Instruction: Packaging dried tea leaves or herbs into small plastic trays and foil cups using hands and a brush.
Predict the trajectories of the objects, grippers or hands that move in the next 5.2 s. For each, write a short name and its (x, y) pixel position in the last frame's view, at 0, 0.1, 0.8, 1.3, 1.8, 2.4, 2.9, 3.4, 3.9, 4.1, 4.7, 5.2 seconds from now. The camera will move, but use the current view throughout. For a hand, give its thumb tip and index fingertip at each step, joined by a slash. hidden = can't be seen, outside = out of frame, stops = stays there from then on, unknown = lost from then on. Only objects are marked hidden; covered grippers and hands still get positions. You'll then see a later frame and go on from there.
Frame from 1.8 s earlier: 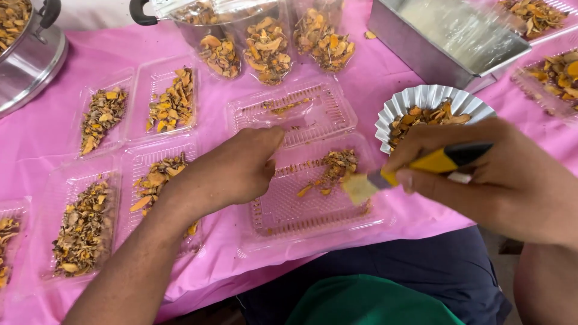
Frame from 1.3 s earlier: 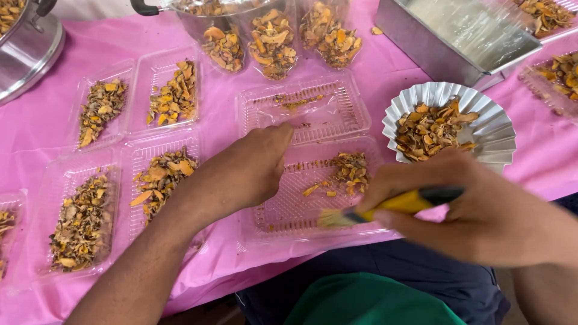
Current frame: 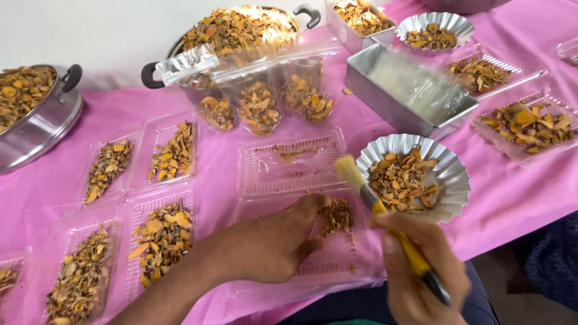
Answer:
yellow-handled paintbrush: (387, 222) (373, 208) (337, 183) (338, 189) (338, 192) (338, 193) (339, 195) (344, 197) (393, 235) (346, 247) (382, 244) (348, 263)
left hand: (313, 254)/(327, 205) (300, 256)/(322, 210) (315, 233)/(325, 212) (312, 220)/(327, 207) (300, 228)/(321, 218) (297, 232)/(312, 220) (298, 229)/(312, 222) (293, 232)/(309, 227) (299, 184)/(294, 202) (296, 183)/(296, 194) (307, 189)/(304, 198) (297, 181)/(295, 183)
right hand: (390, 235)/(385, 221) (368, 229)/(357, 208) (338, 193)/(324, 188) (338, 202)/(326, 196) (337, 205)/(323, 198) (338, 206)/(324, 199) (339, 207)/(326, 202) (346, 206)/(336, 196) (412, 261)/(407, 217) (357, 260)/(346, 233) (401, 270)/(382, 228) (357, 277)/(339, 255)

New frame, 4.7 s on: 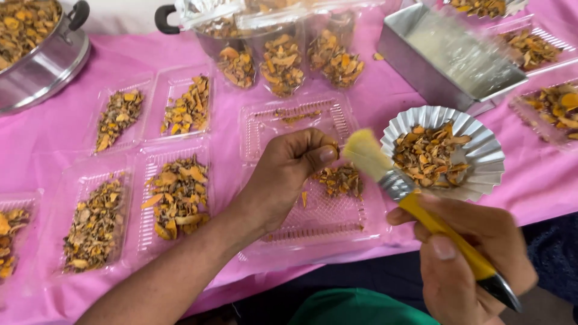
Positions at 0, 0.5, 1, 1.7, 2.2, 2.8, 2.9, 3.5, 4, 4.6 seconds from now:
yellow-handled paintbrush: (420, 210) (379, 227) (391, 219) (382, 219) (405, 188) (396, 192) (397, 194) (396, 194) (395, 194) (426, 191)
dried orange herb slice: (333, 150) (330, 136) hidden hidden hidden hidden hidden hidden hidden hidden
left hand: (338, 149)/(335, 159) (330, 138)/(327, 142) (423, 109)/(421, 132) (307, 154)/(327, 147) (279, 147)/(308, 106) (319, 121)/(332, 109) (317, 122)/(329, 114) (318, 119)/(326, 115) (326, 109)/(321, 112) (342, 169)/(332, 180)
right hand: (441, 237)/(418, 195) (388, 241)/(370, 218) (397, 231)/(387, 210) (381, 235)/(367, 213) (411, 197)/(411, 176) (399, 202)/(399, 185) (400, 204)/(399, 186) (400, 204)/(397, 189) (398, 205)/(395, 191) (434, 198)/(437, 187)

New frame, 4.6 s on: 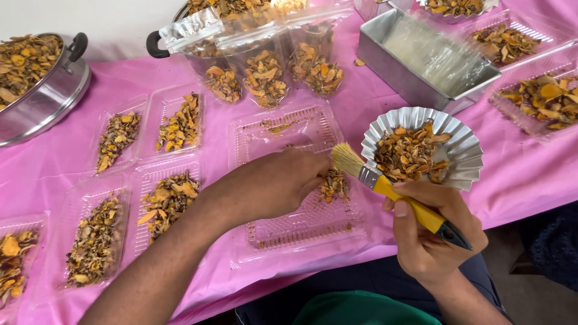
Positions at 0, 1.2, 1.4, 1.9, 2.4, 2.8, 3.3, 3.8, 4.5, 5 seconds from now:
yellow-handled paintbrush: (395, 194) (397, 210) (422, 203) (393, 220) (350, 164) (350, 167) (348, 170) (353, 172) (393, 227) (359, 170)
dried orange herb slice: hidden (321, 161) (324, 162) (320, 157) (322, 175) (329, 180) (329, 178) (323, 178) (309, 160) (343, 170)
left hand: (319, 177)/(310, 188) (322, 167)/(307, 178) (322, 167)/(317, 179) (321, 161)/(302, 177) (321, 181)/(314, 194) (321, 174)/(317, 189) (323, 185)/(316, 194) (317, 197)/(301, 196) (304, 170)/(291, 173) (321, 179)/(311, 191)
right hand: (402, 201)/(406, 189) (409, 219)/(403, 197) (442, 213)/(438, 187) (394, 220)/(386, 206) (332, 190)/(332, 171) (337, 187)/(333, 178) (332, 186)/(331, 180) (341, 180)/(336, 178) (396, 226)/(382, 216) (338, 184)/(339, 176)

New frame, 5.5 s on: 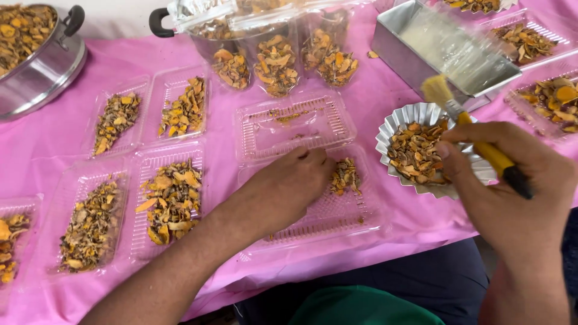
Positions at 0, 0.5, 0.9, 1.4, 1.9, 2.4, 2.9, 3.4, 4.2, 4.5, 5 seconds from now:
yellow-handled paintbrush: (474, 134) (437, 178) (398, 207) (427, 202) (389, 220) (382, 224) (409, 208) (419, 197) (410, 203) stops
dried orange herb slice: hidden hidden (334, 138) (339, 141) (336, 141) (412, 109) hidden hidden hidden hidden hidden
left hand: (302, 182)/(325, 177) (330, 174)/(327, 179) (331, 141)/(331, 141) (335, 146)/(338, 145) (334, 145)/(334, 149) (412, 108)/(409, 123) (374, 126)/(368, 136) (308, 194)/(323, 198) (313, 190)/(334, 188) (341, 175)/(335, 188) (311, 177)/(335, 181)
right hand: (445, 143)/(451, 133) (443, 180)/(447, 156) (400, 212)/(392, 190) (436, 222)/(431, 182) (393, 227)/(386, 204) (386, 232)/(379, 209) (418, 223)/(421, 200) (425, 212)/(435, 191) (418, 215)/(423, 197) stops

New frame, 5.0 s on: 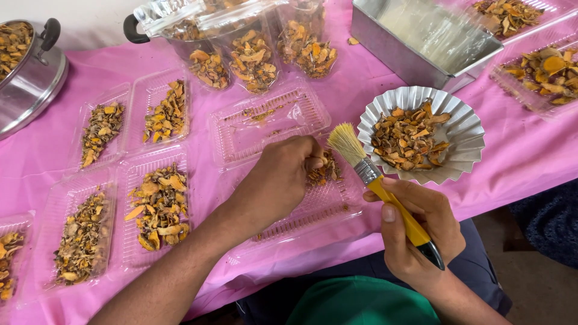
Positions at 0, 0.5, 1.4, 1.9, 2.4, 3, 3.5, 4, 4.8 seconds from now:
yellow-handled paintbrush: (382, 192) (410, 202) (413, 203) (382, 201) (401, 196) (398, 196) (377, 197) (368, 201) (371, 199)
dried orange herb slice: (323, 161) (319, 145) (318, 146) (315, 143) (320, 150) (317, 147) (310, 139) (313, 129) (395, 89)
left hand: (290, 172)/(314, 174) (316, 145)/(316, 148) (317, 146)/(320, 149) (319, 146)/(323, 148) (306, 162)/(323, 148) (315, 152)/(320, 155) (313, 145)/(317, 145) (308, 131)/(314, 131) (396, 87)/(396, 95)
right hand: (392, 204)/(394, 184) (422, 217)/(426, 180) (429, 204)/(419, 190) (387, 209)/(372, 183) (408, 204)/(396, 173) (408, 200)/(394, 178) (390, 207)/(374, 184) (378, 205)/(365, 188) (374, 204)/(366, 185)

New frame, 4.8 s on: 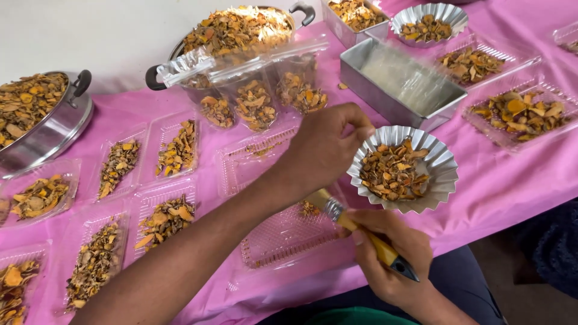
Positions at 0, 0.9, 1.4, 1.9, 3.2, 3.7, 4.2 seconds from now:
yellow-handled paintbrush: (355, 227) (380, 209) stops
left hand: (373, 131)/(374, 137) (328, 206)/(321, 217) (333, 204)/(326, 209) (333, 202)/(326, 215) (330, 202)/(329, 214) (319, 204)/(325, 211) (325, 199)/(321, 210)
right hand: (358, 232)/(351, 214) (387, 221)/(390, 204) (386, 220)/(389, 203) stops

